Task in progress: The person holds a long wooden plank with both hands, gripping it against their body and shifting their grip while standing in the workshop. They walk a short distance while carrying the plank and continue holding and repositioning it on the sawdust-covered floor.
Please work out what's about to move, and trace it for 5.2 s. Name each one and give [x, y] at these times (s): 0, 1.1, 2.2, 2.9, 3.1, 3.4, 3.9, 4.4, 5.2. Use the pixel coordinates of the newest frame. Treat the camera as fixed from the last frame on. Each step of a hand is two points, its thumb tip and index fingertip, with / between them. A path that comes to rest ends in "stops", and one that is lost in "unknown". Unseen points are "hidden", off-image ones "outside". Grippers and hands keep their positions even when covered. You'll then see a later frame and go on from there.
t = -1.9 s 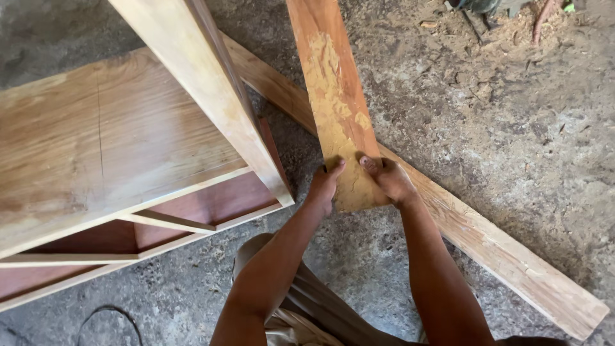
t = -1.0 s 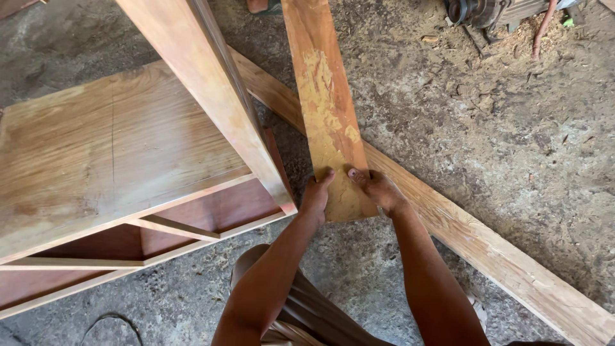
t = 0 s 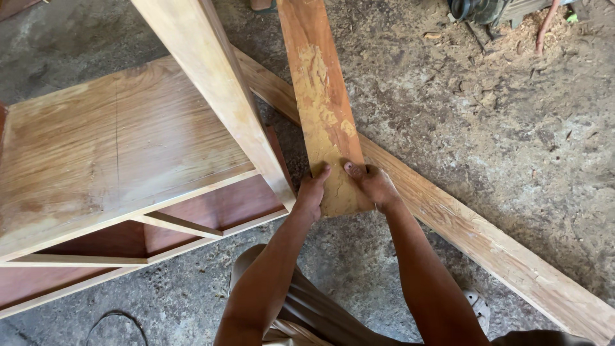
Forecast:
long wooden plank with filler patches: [323, 104] [325, 99] [329, 96] [334, 94] [328, 93] [323, 93] [328, 94] [333, 93] [337, 90]
left hand: [329, 165]/[330, 165] [330, 161]/[330, 166] [335, 156]/[329, 160] [340, 155]/[336, 157] [334, 155]/[327, 159] [327, 156]/[323, 158] [335, 154]/[329, 157] [341, 149]/[337, 151] [343, 147]/[336, 151]
right hand: [347, 164]/[348, 171] [347, 162]/[346, 168] [354, 159]/[355, 159] [359, 159]/[359, 158] [353, 163]/[355, 159] [345, 165]/[348, 161] [352, 161]/[351, 158] [359, 157]/[361, 155] [361, 163]/[367, 153]

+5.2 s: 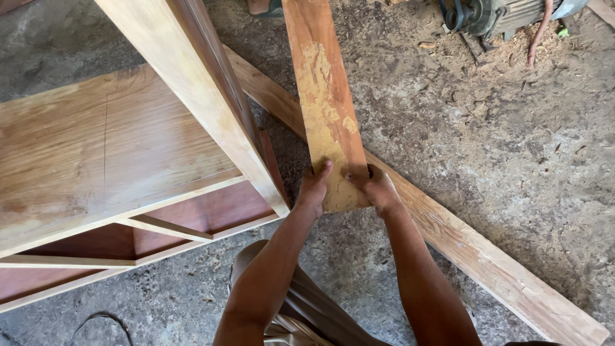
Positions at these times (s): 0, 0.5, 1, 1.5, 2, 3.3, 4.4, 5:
long wooden plank with filler patches: [327, 102] [314, 103] [327, 104] [330, 101] [329, 102] [334, 100] [326, 99] [320, 99]
left hand: [331, 159]/[324, 162] [316, 159]/[316, 161] [332, 157]/[325, 158] [337, 153]/[330, 157] [341, 171]/[323, 158] [342, 168]/[323, 158] [335, 163]/[322, 155] [329, 163]/[315, 156]
right hand: [348, 176]/[355, 166] [333, 179]/[339, 169] [349, 174]/[354, 164] [355, 170]/[358, 163] [353, 171]/[356, 163] [358, 167]/[362, 162] [347, 175]/[351, 163] [341, 176]/[349, 166]

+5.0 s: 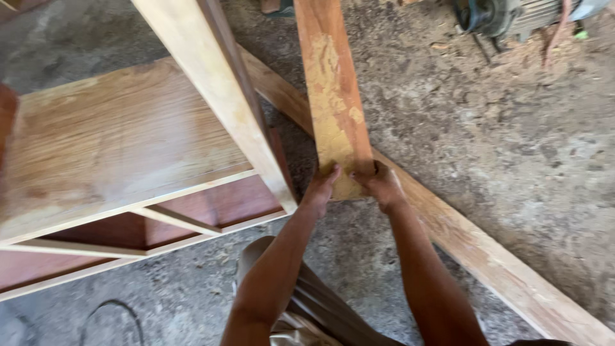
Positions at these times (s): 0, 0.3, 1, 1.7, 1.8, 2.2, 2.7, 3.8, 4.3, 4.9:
long wooden plank with filler patches: [335, 98] [330, 99] [346, 91] [347, 94] [346, 92] [344, 93] [338, 95] [336, 97] [347, 96] [346, 95]
left hand: [342, 161]/[328, 154] [340, 156]/[331, 149] [357, 159]/[340, 146] [354, 159]/[338, 149] [352, 157]/[338, 146] [350, 158]/[335, 151] [343, 158]/[330, 147] [342, 157]/[331, 150] [353, 158]/[337, 147] [352, 157]/[334, 148]
right hand: [353, 174]/[361, 165] [351, 172]/[354, 163] [366, 170]/[372, 160] [366, 169]/[371, 161] [363, 168]/[368, 159] [361, 168]/[366, 160] [353, 170]/[358, 161] [353, 170]/[356, 161] [365, 167]/[370, 161] [362, 165]/[367, 160]

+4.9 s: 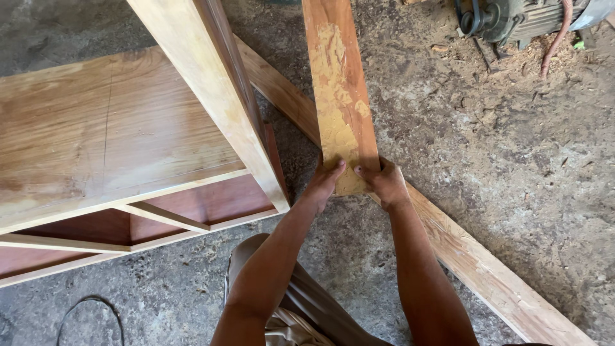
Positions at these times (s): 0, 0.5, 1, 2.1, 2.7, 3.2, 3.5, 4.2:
long wooden plank with filler patches: [342, 95] [340, 94] [335, 95] [362, 99] [352, 96] [364, 95] [360, 96] [357, 100]
left hand: [346, 160]/[327, 149] [343, 158]/[327, 148] [336, 161]/[321, 152] [374, 168]/[350, 150] [361, 166]/[340, 147] [377, 173]/[349, 153] [371, 168]/[342, 147] [369, 175]/[341, 154]
right hand: [356, 168]/[361, 162] [354, 168]/[359, 159] [347, 170]/[354, 160] [380, 174]/[382, 165] [368, 168]/[371, 163] [382, 171]/[383, 164] [377, 169]/[381, 163] [374, 177]/[381, 171]

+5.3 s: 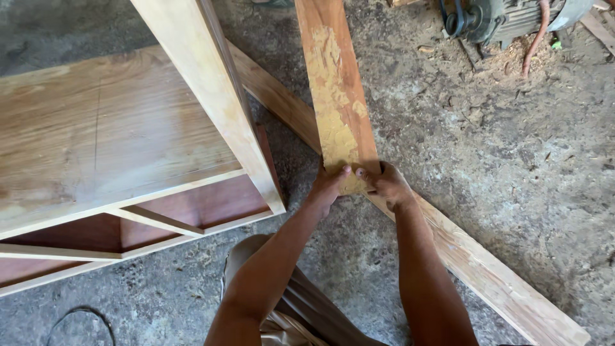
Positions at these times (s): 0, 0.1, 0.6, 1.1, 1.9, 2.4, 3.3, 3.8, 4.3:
left hand: [351, 165]/[331, 147] [347, 163]/[330, 149] [338, 167]/[323, 156] [343, 173]/[323, 161] [335, 169]/[325, 162] [338, 171]/[324, 160] [339, 172]/[322, 161] stops
right hand: [358, 171]/[363, 169] [354, 167]/[358, 167] [346, 171]/[353, 168] [349, 178]/[354, 173] [347, 179]/[351, 172] [346, 179]/[350, 171] [350, 178]/[358, 172] [347, 178]/[352, 173] [343, 177]/[350, 171]

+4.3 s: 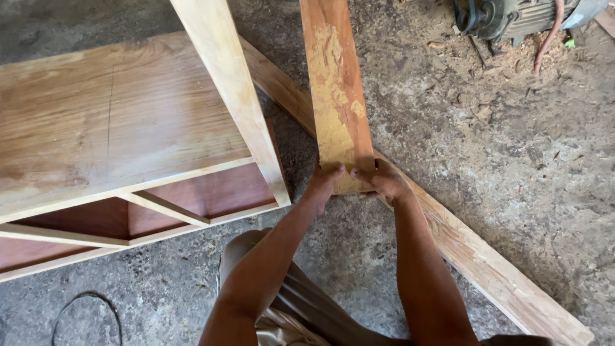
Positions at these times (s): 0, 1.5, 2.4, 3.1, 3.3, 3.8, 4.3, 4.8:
long wooden plank with filler patches: [338, 95] [361, 95] [335, 69] [327, 70] [327, 99] [343, 91] [347, 97] [344, 91]
left hand: [344, 166]/[326, 153] [370, 176]/[345, 159] [352, 155]/[329, 139] [327, 167]/[319, 164] [325, 173]/[319, 170] [350, 183]/[339, 177] [353, 183]/[338, 178] [347, 170]/[337, 164]
right hand: [351, 170]/[357, 165] [379, 174]/[385, 166] [354, 168]/[361, 158] [340, 170]/[351, 166] [336, 170]/[343, 164] [359, 181]/[359, 168] [363, 181]/[368, 173] [360, 167]/[367, 163]

